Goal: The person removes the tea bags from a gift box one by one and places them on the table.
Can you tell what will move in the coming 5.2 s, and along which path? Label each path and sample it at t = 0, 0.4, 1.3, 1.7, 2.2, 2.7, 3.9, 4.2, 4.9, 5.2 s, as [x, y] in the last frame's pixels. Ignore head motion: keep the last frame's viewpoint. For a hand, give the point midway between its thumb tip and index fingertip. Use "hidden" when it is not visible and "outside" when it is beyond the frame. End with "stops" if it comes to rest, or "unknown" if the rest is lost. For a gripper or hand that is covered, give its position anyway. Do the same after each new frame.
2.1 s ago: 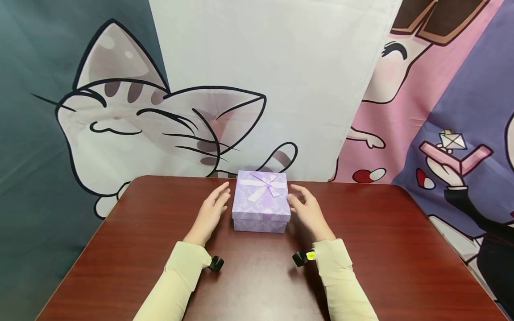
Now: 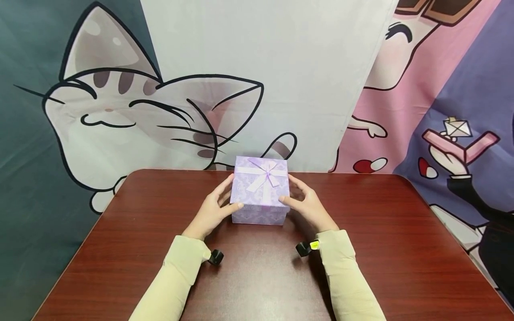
purple gift box lid with bow: [260, 181] [261, 176] [232, 175] [212, 177] [188, 187] [191, 199] [194, 204] stops
left hand: [237, 189] [235, 186] [202, 172] [179, 170] [154, 179] [161, 195] [168, 200] [168, 197] [184, 183] [196, 183]
right hand: [283, 186] [285, 181] [259, 190] [236, 196] [208, 204] [211, 210] [213, 214] [211, 213] [244, 187] [268, 180]

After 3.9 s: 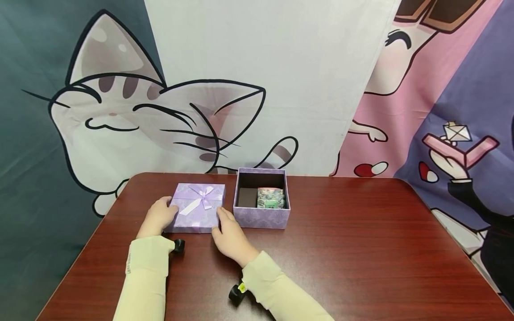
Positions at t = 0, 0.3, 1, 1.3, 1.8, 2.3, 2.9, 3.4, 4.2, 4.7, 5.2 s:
tea bag with green label: [271, 201] [271, 201] [271, 201] [271, 201] [271, 201] [271, 201] [271, 201] [271, 200] [270, 199] [265, 192] [265, 194]
left hand: [170, 202] [170, 200] [186, 186] [198, 185] [231, 190] [255, 191] [258, 193] [257, 196] [260, 190] [254, 178] [251, 180]
right hand: [215, 217] [212, 216] [246, 190] [269, 183] [286, 182] [285, 181] stops

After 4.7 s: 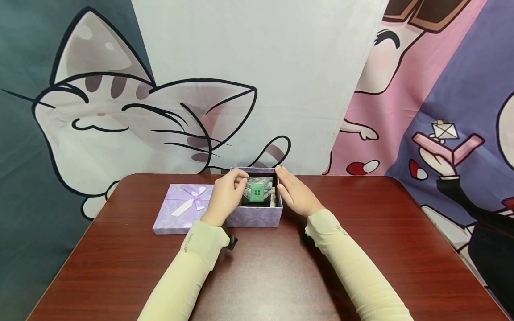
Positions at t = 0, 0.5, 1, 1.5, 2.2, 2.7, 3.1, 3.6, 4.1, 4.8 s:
tea bag with green label: [257, 192] [257, 193] [267, 223] [275, 242] [289, 253] stops
left hand: [246, 178] [243, 180] [252, 208] [263, 228] [277, 240] [278, 240] [277, 236] [264, 201] [255, 187] [256, 192]

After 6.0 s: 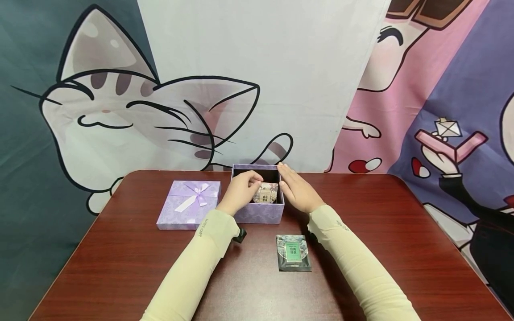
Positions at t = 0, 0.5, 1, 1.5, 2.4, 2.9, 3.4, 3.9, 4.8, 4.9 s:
tea bag with beige label: [265, 194] [263, 189] [261, 183] [259, 192] [259, 241] [261, 251] stops
left hand: [260, 182] [256, 175] [248, 168] [246, 177] [251, 226] [253, 235] [254, 238] [253, 234] [255, 191] [255, 188]

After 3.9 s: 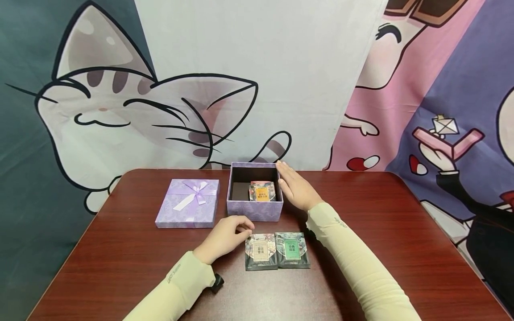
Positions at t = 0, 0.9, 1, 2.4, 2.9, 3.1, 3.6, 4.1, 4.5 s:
tea bag with orange label: [262, 193] [262, 193] [262, 193] [264, 194] [265, 194] [266, 193] [266, 188] [266, 182] [264, 179]
left hand: [252, 232] [254, 189] [254, 187] [252, 192] [255, 188] [256, 187] [258, 180] [255, 174] [253, 171]

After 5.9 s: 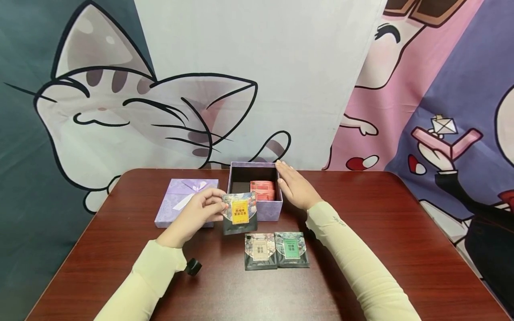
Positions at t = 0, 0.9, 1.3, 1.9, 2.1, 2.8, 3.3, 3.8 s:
tea bag with orange label: [240, 213] [226, 246] [228, 247] [228, 249] stops
left hand: [224, 202] [211, 236] [212, 239] [215, 239] [216, 239] [217, 238] [220, 223] [237, 195]

